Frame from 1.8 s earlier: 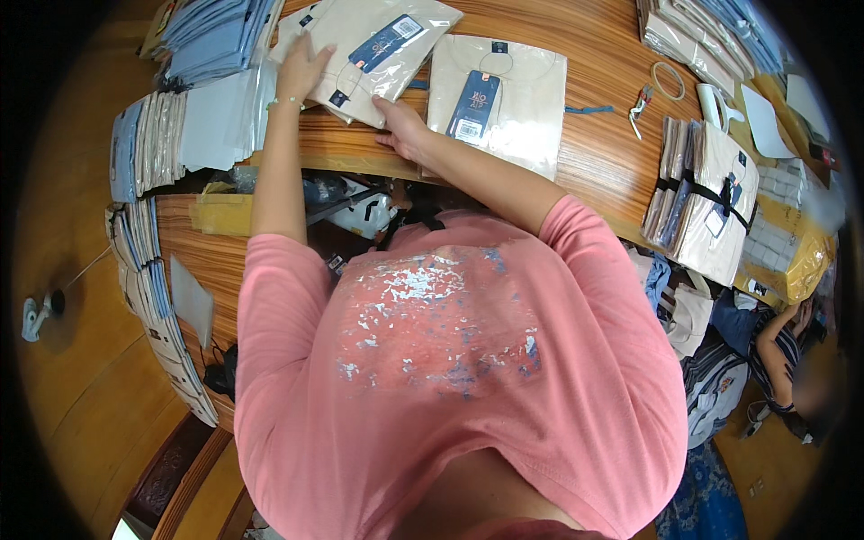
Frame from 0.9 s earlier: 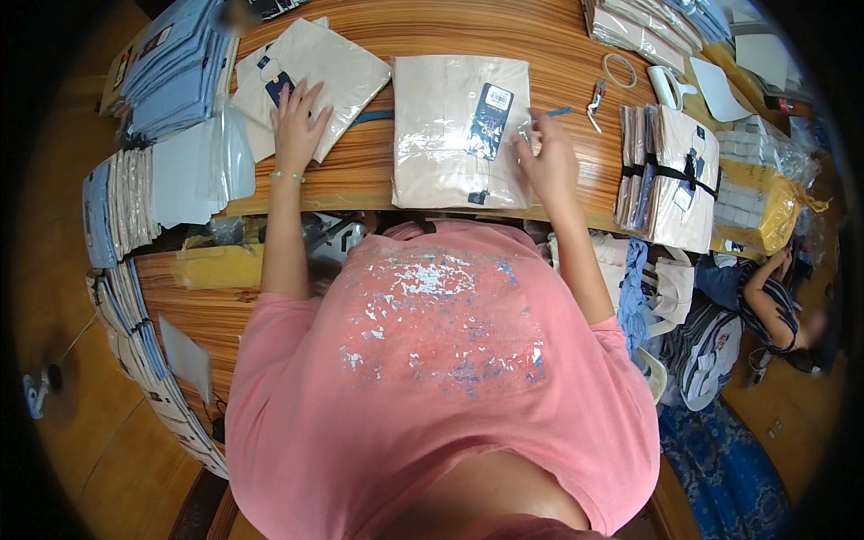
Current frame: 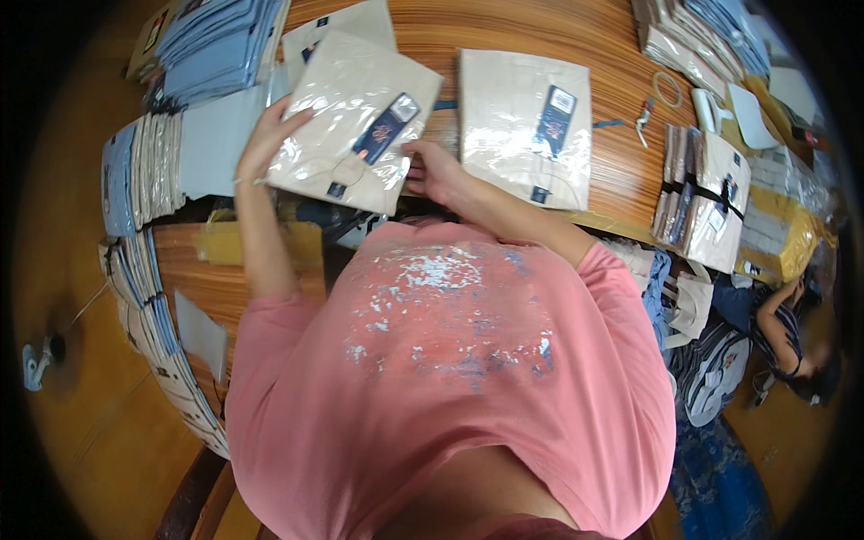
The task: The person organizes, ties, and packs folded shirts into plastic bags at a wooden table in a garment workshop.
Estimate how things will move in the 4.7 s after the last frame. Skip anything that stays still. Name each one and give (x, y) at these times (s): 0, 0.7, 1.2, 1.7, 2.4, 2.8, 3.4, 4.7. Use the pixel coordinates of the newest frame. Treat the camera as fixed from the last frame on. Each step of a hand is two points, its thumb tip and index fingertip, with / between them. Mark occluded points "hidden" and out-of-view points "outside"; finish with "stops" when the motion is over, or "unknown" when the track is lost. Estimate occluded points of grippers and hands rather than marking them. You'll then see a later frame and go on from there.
cream shirt in clear plastic bag: (355, 124) (531, 132) (533, 135) (533, 135) hidden hidden hidden hidden
cream shirt in clear plastic bag: (344, 26) (344, 26) (361, 61) (337, 75) (564, 131) (553, 114) (554, 90) (545, 123)
left hand: (311, 112)/(309, 103) (433, 98)/(406, 74) (315, 48)/(299, 57) (277, 44)/(268, 44) (468, 85)/(456, 77) (486, 124)/(455, 95) unknown
right hand: (403, 149)/(401, 147) (579, 151)/(588, 121) (626, 157)/(636, 141) (587, 107)/(581, 88) (581, 109)/(593, 94) (577, 141)/(594, 122) (534, 120)/(535, 86) (534, 111)/(538, 78)

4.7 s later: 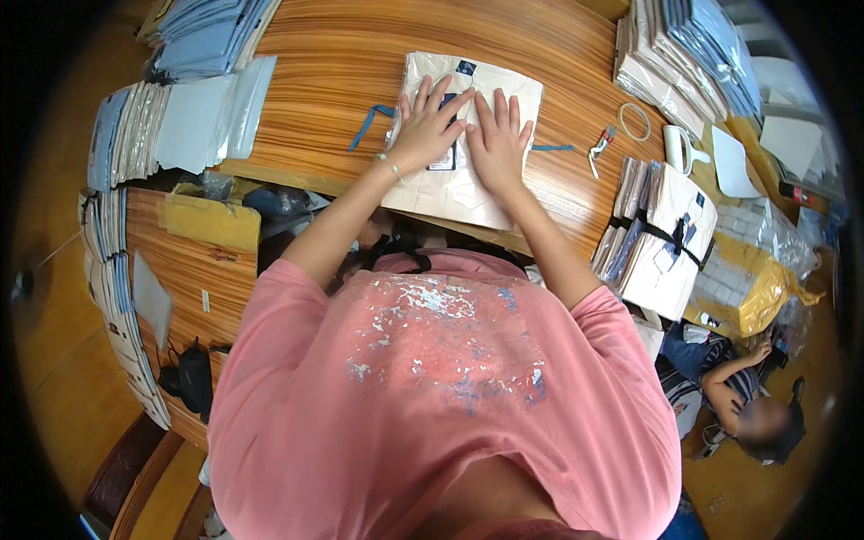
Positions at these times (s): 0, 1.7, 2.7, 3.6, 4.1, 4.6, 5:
left hand: (461, 121)/(468, 89) (478, 59)/(474, 66) (452, 104)/(446, 91) (357, 154)/(363, 139) (385, 196)/(380, 169) (394, 202)/(392, 183) (357, 185)/(364, 153)
right hand: (470, 128)/(480, 96) (489, 66)/(491, 65) (483, 108)/(490, 95) (553, 198)/(566, 180) (497, 227)/(535, 198) (495, 217)/(527, 189) (532, 231)/(554, 201)

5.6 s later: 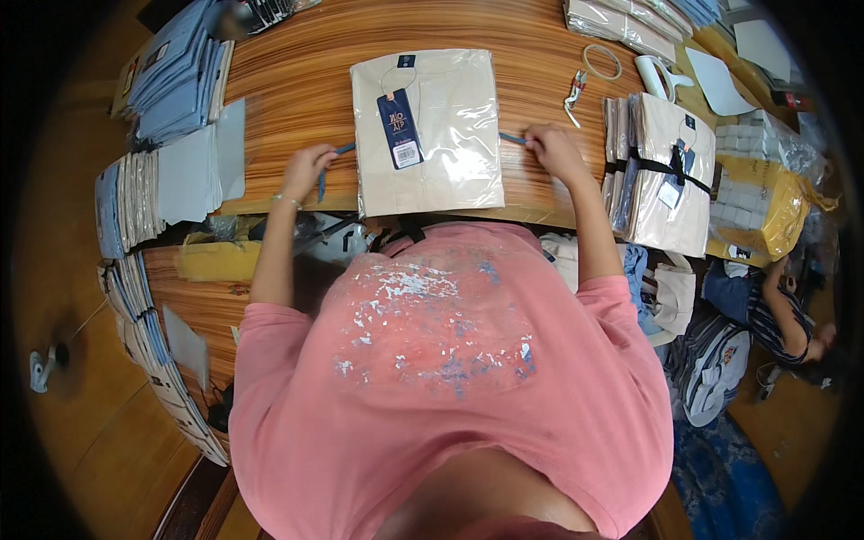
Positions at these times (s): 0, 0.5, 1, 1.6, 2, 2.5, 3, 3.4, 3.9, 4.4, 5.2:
blue fabric tie strip: (344, 148) (333, 138) (375, 134) (371, 128) (380, 128) (419, 140) (424, 130) (424, 133) (455, 122) (464, 120) (501, 129)
left hand: (332, 151)/(330, 149) (296, 132)/(309, 143) (445, 136)/(442, 129) (449, 137)/(444, 126) (455, 131)/(446, 116) (458, 131)/(446, 104) (462, 125)/(449, 124) (460, 126)/(449, 120) (447, 124)/(434, 115) (440, 86)/(441, 115) (494, 133)/(490, 129)
right hand: (532, 142)/(535, 139) (546, 118)/(553, 127) (454, 123)/(457, 122) (397, 138)/(403, 136) (453, 110)/(453, 111) (473, 91)/(470, 95) (465, 124)/(463, 113) (482, 128)/(482, 121) (499, 122)/(505, 133) (504, 131)/(507, 132) (487, 133)/(488, 134)

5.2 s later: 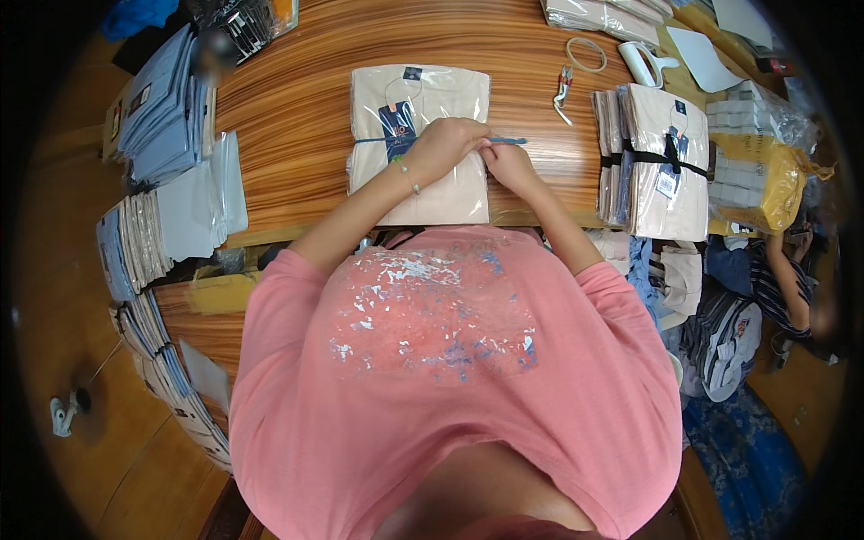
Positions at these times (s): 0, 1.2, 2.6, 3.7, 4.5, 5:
cream shirt in clear plastic bag: (420, 143) (420, 143) (420, 143) (420, 143) (423, 149) (414, 103)
blue fabric tie strip: (491, 139) (483, 127) (479, 130) (476, 130) (428, 137) (553, 88)
left hand: (485, 144)/(481, 141) (473, 124)/(470, 130) (467, 136)/(463, 131) (471, 164)/(462, 118) (355, 133)/(357, 135) (380, 183)/(361, 149)
right hand: (478, 143)/(479, 143) (488, 135)/(486, 133) (492, 122)/(491, 117) (507, 132)/(499, 126) (491, 115)/(482, 129) (484, 174)/(488, 140)

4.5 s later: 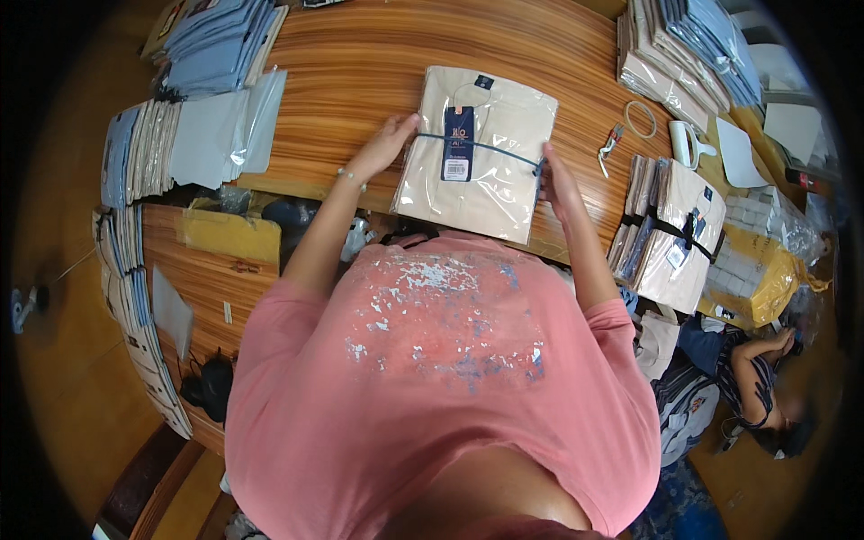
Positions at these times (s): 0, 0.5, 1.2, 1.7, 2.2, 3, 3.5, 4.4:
cream shirt in clear plastic bag: (477, 154) (494, 109) (453, 167) (358, 297) (400, 301) hidden hidden hidden
blue fabric tie strip: (479, 144) (613, 144) (479, 159) (393, 284) (418, 292) hidden hidden hidden
left hand: (413, 115)/(411, 118) (425, 170)/(417, 133) (429, 156)/(418, 161) (355, 300)/(358, 291) (396, 303)/(392, 306) (430, 225)/(417, 219) (380, 287)/(368, 277) outside
right hand: (544, 145)/(528, 155) (525, 197)/(537, 167) (515, 154)/(514, 150) (398, 272)/(407, 250) (427, 283)/(432, 281) (465, 181)/(465, 177) (453, 283)/(455, 277) (491, 363)/(493, 357)

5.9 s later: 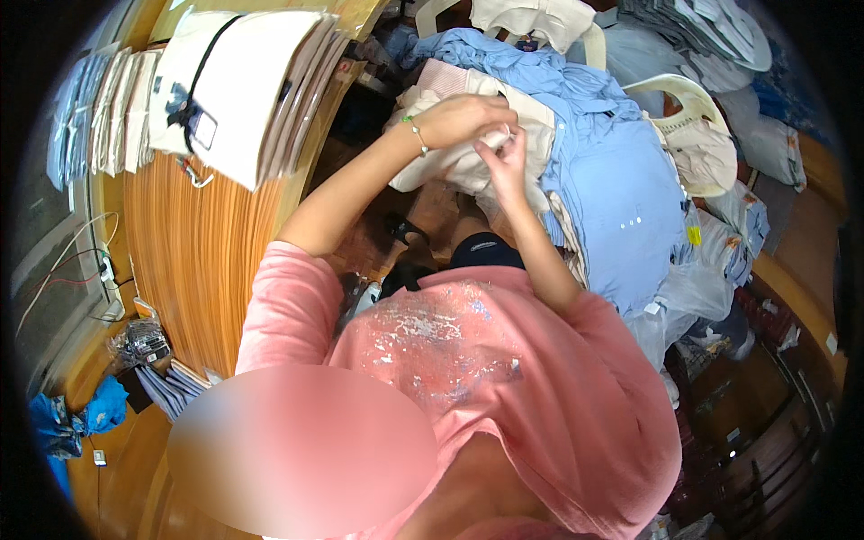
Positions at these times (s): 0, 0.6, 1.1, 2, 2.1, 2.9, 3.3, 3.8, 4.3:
loose cream shirt: (475, 144) (462, 163) (458, 207) (484, 211) (490, 207) (474, 210) (458, 228) (455, 220) (478, 168)
left hand: (502, 133)/(509, 124) (432, 197)/(434, 189) (447, 167)/(451, 159) (627, 68)/(608, 37) (627, 58)/(604, 22) (437, 140)/(427, 140) (430, 156)/(421, 152) (412, 165)/(408, 159) (434, 53)/(424, 32)
right hand: (478, 143)/(498, 128) (449, 171)/(469, 168) (522, 143)/(513, 129) (536, 103)/(551, 81) (551, 94)/(562, 71) (489, 174)/(488, 162) (499, 174)/(493, 160) (450, 202)/(445, 190) (566, 59)/(562, 45)

